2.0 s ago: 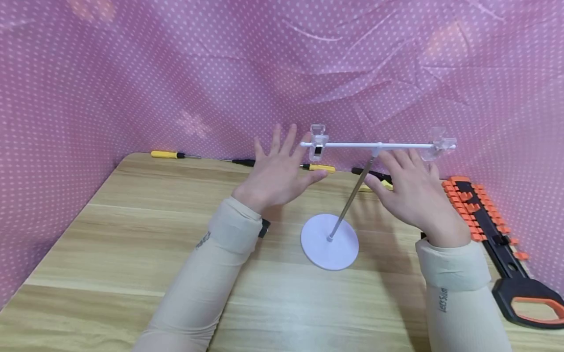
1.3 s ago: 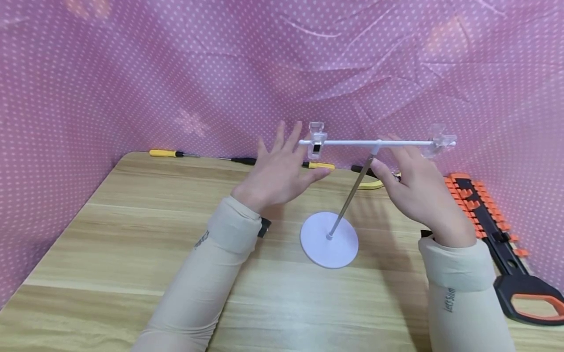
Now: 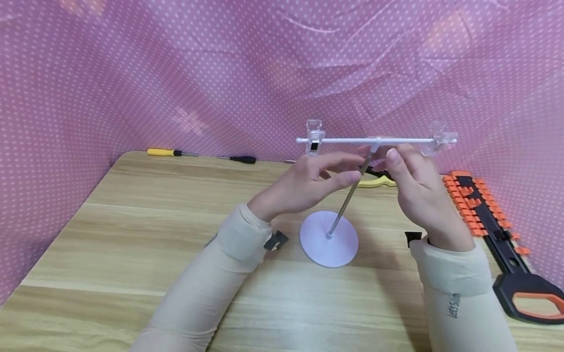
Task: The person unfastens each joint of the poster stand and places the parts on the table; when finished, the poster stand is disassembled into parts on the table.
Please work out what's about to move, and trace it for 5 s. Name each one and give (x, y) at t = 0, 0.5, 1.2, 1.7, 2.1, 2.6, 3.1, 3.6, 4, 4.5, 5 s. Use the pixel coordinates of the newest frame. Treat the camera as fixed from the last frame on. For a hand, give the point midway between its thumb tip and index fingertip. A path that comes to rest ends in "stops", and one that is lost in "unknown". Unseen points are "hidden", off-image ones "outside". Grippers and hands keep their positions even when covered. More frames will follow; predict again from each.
white crossbar with clear clips: (376, 141) (377, 141) (379, 145) (380, 146) (380, 146) (380, 149) (379, 149) (379, 150) (378, 151) (379, 151) (392, 146)
left hand: (357, 170) (361, 180) (362, 185) (362, 187) (361, 187) (359, 191) (357, 192) stops
right hand: (370, 151) (364, 150) (359, 155) (355, 156) (356, 159) (356, 161) (355, 161) (355, 162) (355, 163) (355, 165) (366, 160)

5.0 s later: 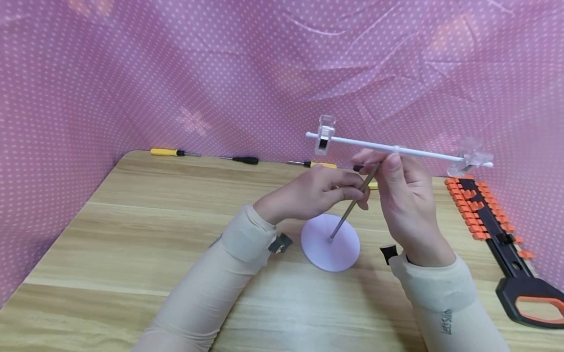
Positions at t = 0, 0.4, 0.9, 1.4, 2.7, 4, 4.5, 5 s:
white crossbar with clear clips: (396, 149) (395, 150) (396, 150) (402, 146) (422, 166) (416, 185) (412, 187) (404, 191)
right hand: (371, 162) (368, 160) (368, 158) (374, 154) (402, 175) (402, 192) (399, 193) (393, 197)

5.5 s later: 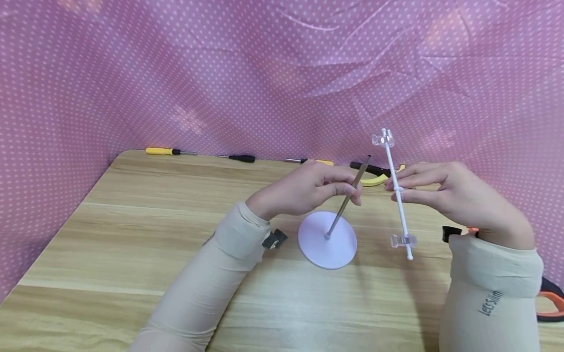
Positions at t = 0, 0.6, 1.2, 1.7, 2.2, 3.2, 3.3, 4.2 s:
white crossbar with clear clips: (397, 189) (389, 194) (386, 196) (385, 198) (386, 199) (382, 206) (382, 207) (374, 213)
right hand: (387, 194) (382, 198) (379, 200) (381, 202) (381, 202) (379, 209) (379, 209) (370, 215)

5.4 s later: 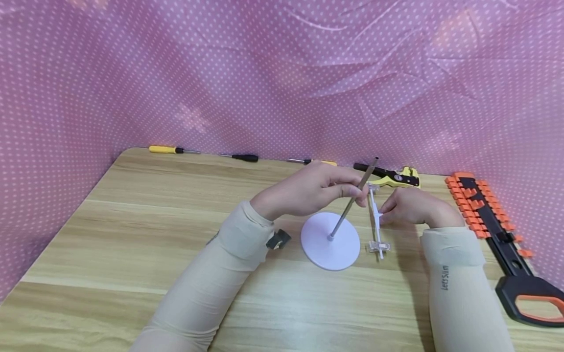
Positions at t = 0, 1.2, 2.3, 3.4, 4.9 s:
right hand: (374, 219) (375, 219) (371, 189) (389, 147) (361, 177)

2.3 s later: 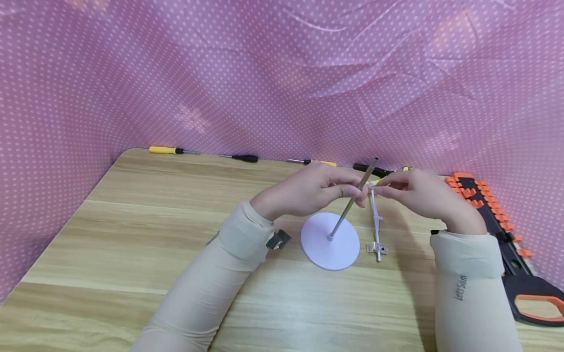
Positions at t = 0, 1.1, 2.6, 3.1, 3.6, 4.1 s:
left hand: (358, 196) (359, 197) (358, 199) (355, 211) (336, 226) (327, 235)
right hand: (371, 189) (388, 147) (360, 178) stops

